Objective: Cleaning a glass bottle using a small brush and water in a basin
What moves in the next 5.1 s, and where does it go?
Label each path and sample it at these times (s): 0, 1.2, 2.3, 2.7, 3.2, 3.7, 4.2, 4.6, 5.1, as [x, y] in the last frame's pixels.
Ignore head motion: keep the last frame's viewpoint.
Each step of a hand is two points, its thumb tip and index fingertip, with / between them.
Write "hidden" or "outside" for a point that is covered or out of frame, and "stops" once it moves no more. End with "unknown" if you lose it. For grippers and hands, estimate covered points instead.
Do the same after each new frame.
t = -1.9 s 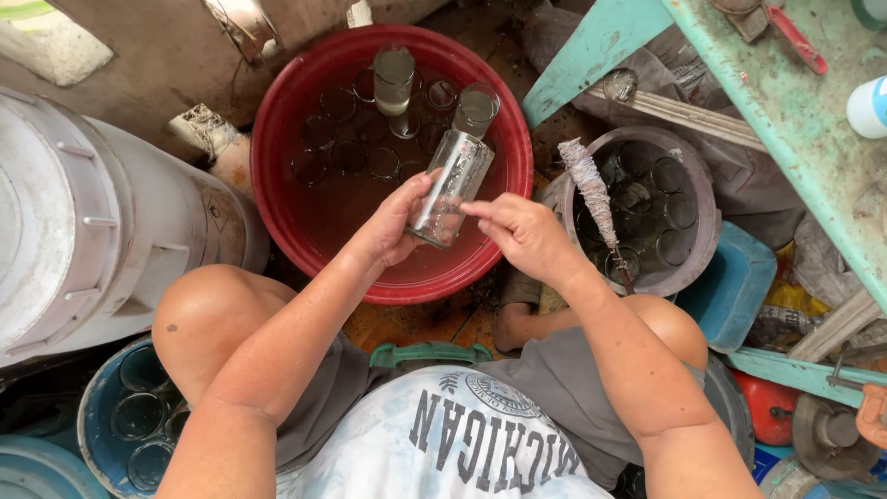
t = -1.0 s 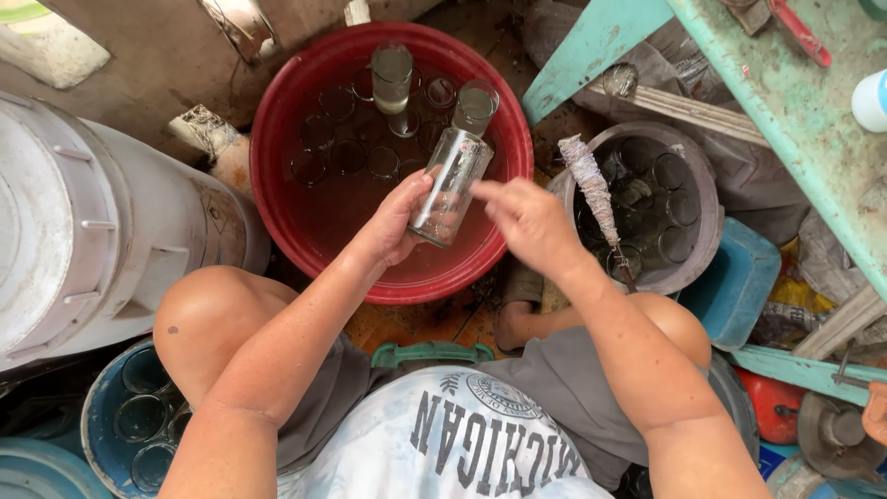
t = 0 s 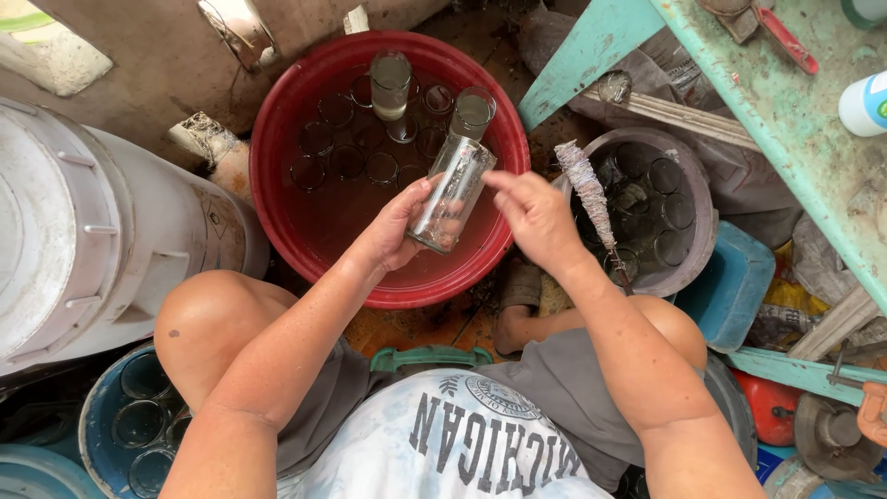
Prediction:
small metal scraper blade: hidden hidden hidden hidden hidden [453, 198] [486, 160] stops
right hand: [498, 197]/[482, 178] [479, 217]/[457, 205] [495, 196]/[479, 179] [484, 211]/[462, 195] [501, 194]/[487, 175] [483, 217]/[461, 201] [509, 187]/[495, 169] [495, 203]/[477, 186] [503, 191]/[489, 172]

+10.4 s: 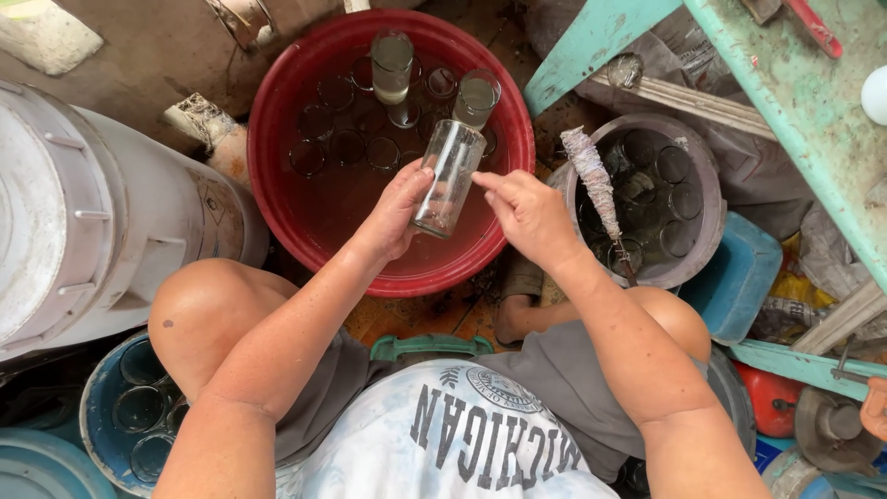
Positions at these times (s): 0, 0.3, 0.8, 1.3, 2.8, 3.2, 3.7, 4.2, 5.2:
clear glass jar: [446, 177] [446, 178] [442, 175] [440, 173] [440, 181] [438, 187] [418, 182] [407, 182] [414, 188]
small metal scraper blade: [466, 173] [461, 178] [433, 222] [436, 222] [476, 152] [471, 151] hidden hidden hidden
left hand: [430, 171]/[435, 162] [431, 172]/[436, 162] [428, 169]/[429, 160] [423, 163]/[429, 160] [422, 173]/[439, 165] [424, 178]/[431, 168] [406, 172]/[411, 167] [390, 173]/[404, 178] [400, 179]/[412, 181]
right hand: [492, 194]/[474, 179] [487, 198]/[470, 184] [461, 234]/[444, 223] [466, 234]/[449, 223] [496, 174]/[484, 155] [494, 176]/[479, 157] [475, 233]/[443, 207] outside outside

